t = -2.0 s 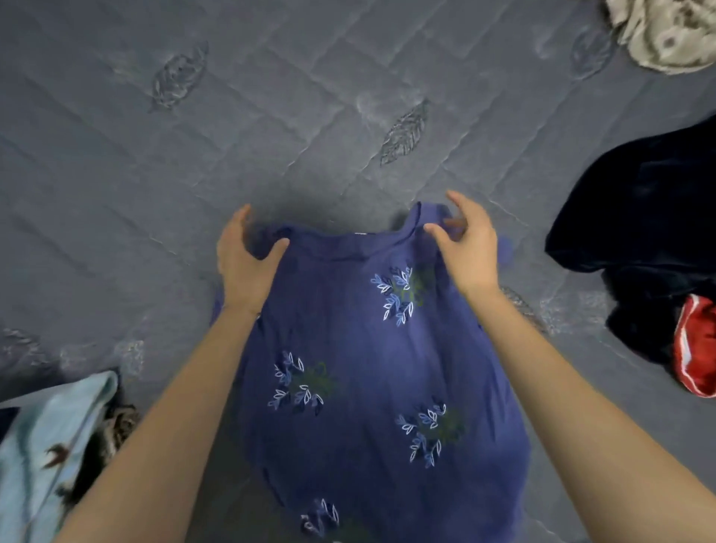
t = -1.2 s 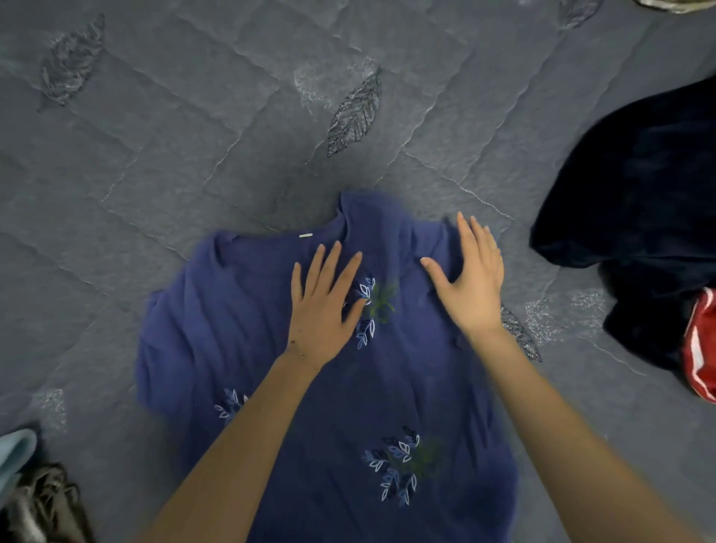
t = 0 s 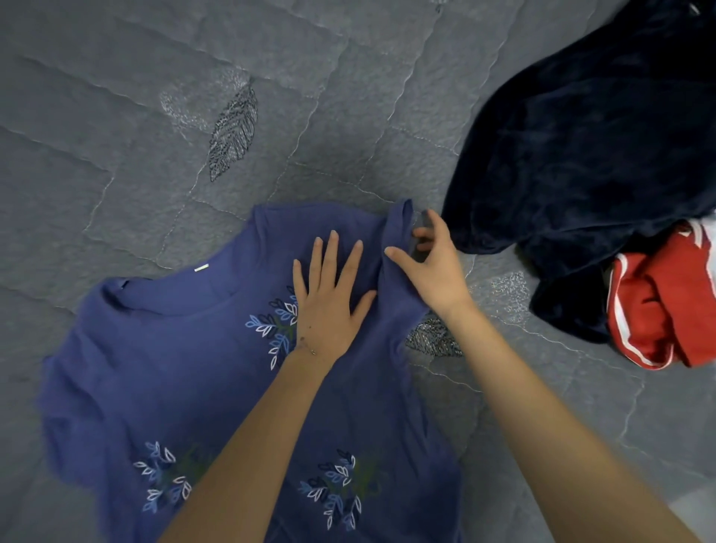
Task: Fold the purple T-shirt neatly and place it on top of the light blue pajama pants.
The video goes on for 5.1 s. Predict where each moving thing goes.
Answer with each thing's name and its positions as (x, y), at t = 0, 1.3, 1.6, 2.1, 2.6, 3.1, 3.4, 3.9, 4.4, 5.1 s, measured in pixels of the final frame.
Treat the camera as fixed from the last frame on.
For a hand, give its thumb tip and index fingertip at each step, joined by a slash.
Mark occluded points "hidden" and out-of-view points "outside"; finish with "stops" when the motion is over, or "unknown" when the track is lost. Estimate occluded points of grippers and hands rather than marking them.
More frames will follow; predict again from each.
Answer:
purple embroidered T-shirt: (274, 414) (278, 436) (282, 438) (251, 465) (247, 451) (231, 454) (232, 444) (188, 463) (238, 443) (227, 458)
left hand: (367, 290)/(354, 247) (87, 474)/(44, 465) (56, 482)/(55, 470) outside (4, 511)/outside (12, 422)/(11, 397) (48, 400)/(48, 395) outside (16, 445)/(8, 441) (49, 415)/(21, 381)
right hand: (385, 249)/(423, 212) (298, 366)/(307, 338) (219, 402)/(223, 354) (140, 429)/(142, 370) (39, 412)/(31, 372) (81, 359)/(57, 325) (105, 332)/(83, 310) (57, 316)/(43, 313) (80, 420)/(66, 376) (144, 383)/(139, 338)

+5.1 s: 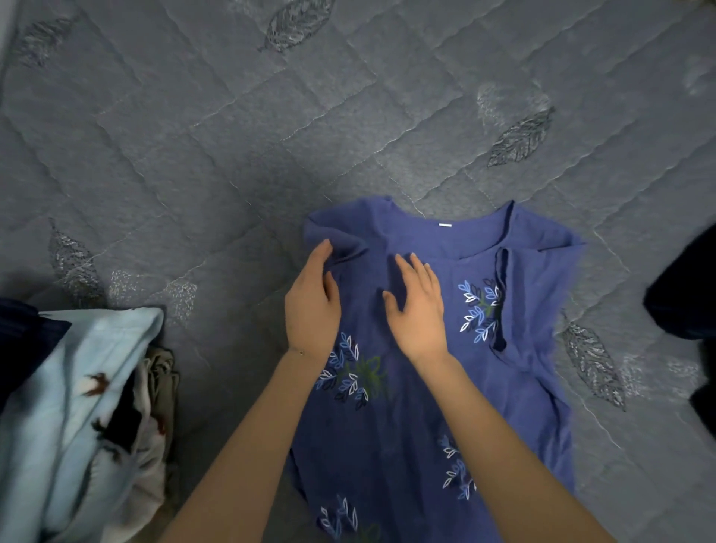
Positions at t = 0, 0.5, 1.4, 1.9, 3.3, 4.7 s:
purple embroidered T-shirt: (425, 381) (430, 400) (430, 400) (436, 408) (434, 436) (434, 313)
left hand: (327, 274)/(322, 239) (374, 329)/(377, 291) (325, 510)/(285, 483) (345, 520)/(350, 535) outside (320, 238)/(324, 233)
right hand: (389, 289)/(400, 254) (423, 340)/(431, 295) outside/(532, 514) outside/(545, 540) outside (566, 279)/(565, 281)

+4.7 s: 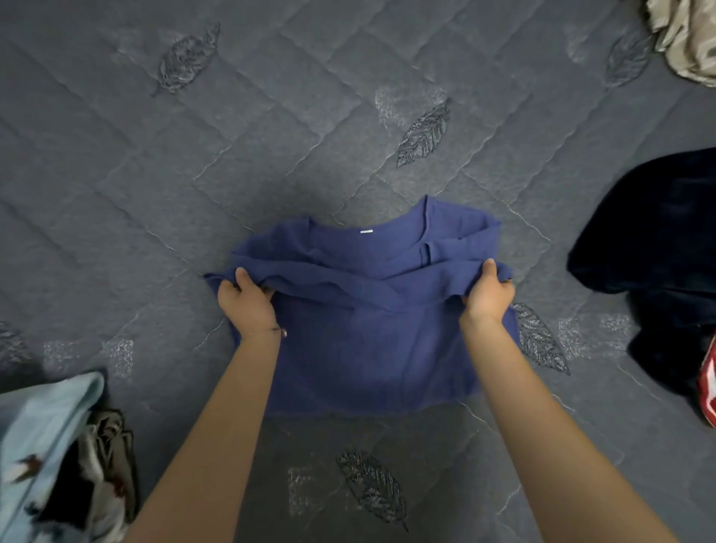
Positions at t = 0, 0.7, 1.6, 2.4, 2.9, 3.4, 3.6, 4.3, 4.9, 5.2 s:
purple embroidered T-shirt: (369, 319) (364, 274) (358, 281) (299, 284) (285, 291) (295, 290) (292, 292) (311, 351) (292, 320) (298, 293)
left hand: (239, 271)/(245, 264) (296, 243)/(299, 223) (468, 387)/(468, 346) (312, 355)/(324, 367) (266, 366)/(255, 382) (233, 361)/(238, 362) (216, 385)/(225, 391) (263, 468)/(263, 459) (230, 370)/(236, 362) (235, 293)/(235, 282)
right hand: (485, 262)/(483, 264) (448, 227)/(455, 206) (480, 282)/(492, 281) (343, 245)/(359, 251) (305, 262)/(309, 226) (348, 297)/(355, 303) (351, 301)/(356, 307) (371, 413)/(375, 417) (357, 334)/(360, 340) (349, 260)/(342, 263)

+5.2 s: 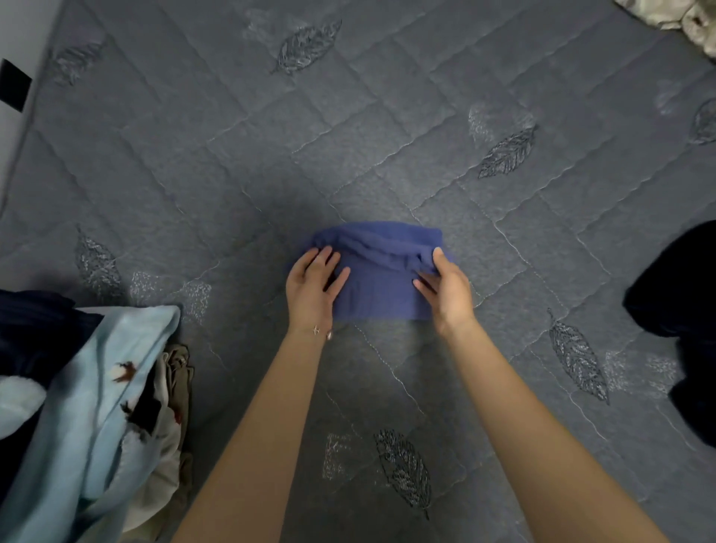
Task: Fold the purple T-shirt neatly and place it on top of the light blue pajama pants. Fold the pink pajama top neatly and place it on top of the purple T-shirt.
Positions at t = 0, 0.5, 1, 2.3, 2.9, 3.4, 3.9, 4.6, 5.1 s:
purple embroidered T-shirt: (375, 272) (376, 268) (372, 279) hidden outside outside outside stops
left hand: (323, 259)/(323, 250) (346, 282)/(310, 250) (352, 267)/(329, 269) unknown
right hand: (430, 251)/(422, 253) (403, 281)/(428, 251) (401, 270)/(410, 285) unknown

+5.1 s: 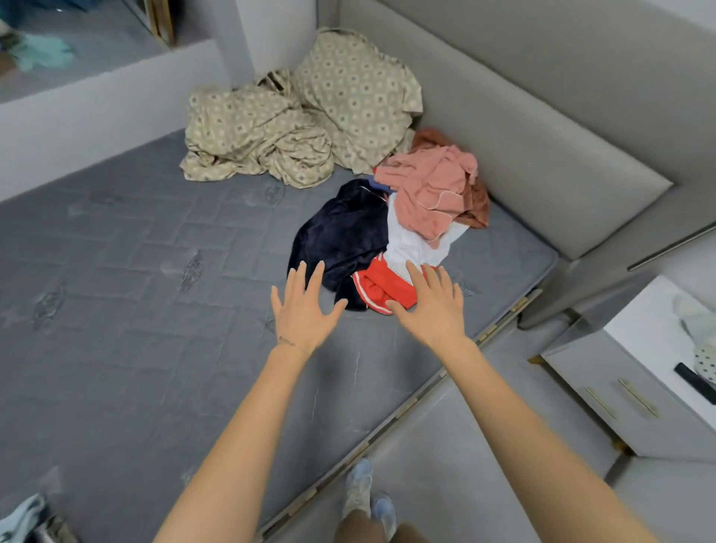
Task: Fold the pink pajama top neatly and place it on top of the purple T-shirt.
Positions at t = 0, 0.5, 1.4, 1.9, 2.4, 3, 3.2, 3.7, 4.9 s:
pink pajama top: (428, 188) (428, 188) (428, 188) (428, 190) (428, 178) (339, 243) (282, 298) (154, 383) (162, 415)
left hand: (343, 298)/(318, 260) (384, 232)/(364, 203) (434, 206)/(408, 205) (413, 225)/(411, 221) (416, 158)/(415, 167) (282, 217)/(287, 237) (198, 279)/(199, 310) outside (91, 424)/(102, 436)
right hand: (391, 299)/(411, 259) (431, 230)/(447, 202) (453, 207)/(462, 186) (447, 198)/(453, 205) (448, 136)/(450, 146) (338, 164)/(349, 182) (272, 204)/(291, 224) (115, 274)/(144, 284) (146, 355)/(152, 366)

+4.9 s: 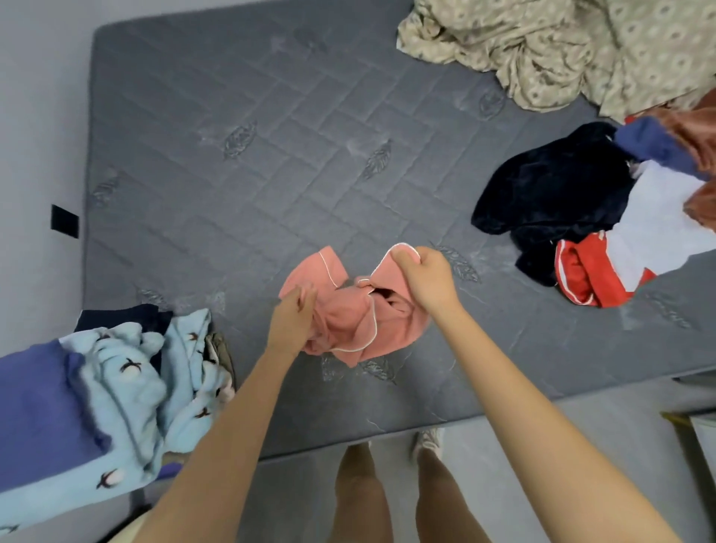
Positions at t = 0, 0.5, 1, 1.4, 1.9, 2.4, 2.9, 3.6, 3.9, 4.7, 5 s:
pink pajama top: (356, 308) (345, 299) (355, 269) (345, 254) (344, 277) (342, 290) (346, 280) (366, 306) (418, 339) (351, 299) (347, 280)
left hand: (310, 289)/(309, 304) (380, 293)/(383, 281) (370, 232)/(358, 257) (341, 202)/(339, 228) (308, 255)/(313, 252) (347, 235)/(367, 229) (317, 227)/(306, 235) (323, 204)/(298, 212) (322, 208)/(295, 243) (307, 208)/(294, 216) (309, 204)/(299, 195)
right hand: (399, 252)/(413, 269) (368, 249)/(388, 267) (391, 267)/(421, 257) (364, 262)/(370, 253) (362, 234)/(369, 243) (359, 246)/(375, 254) (385, 266)/(393, 254) (407, 224)/(436, 236) (464, 214)/(498, 243) (375, 213)/(386, 221) (364, 205)/(365, 196)

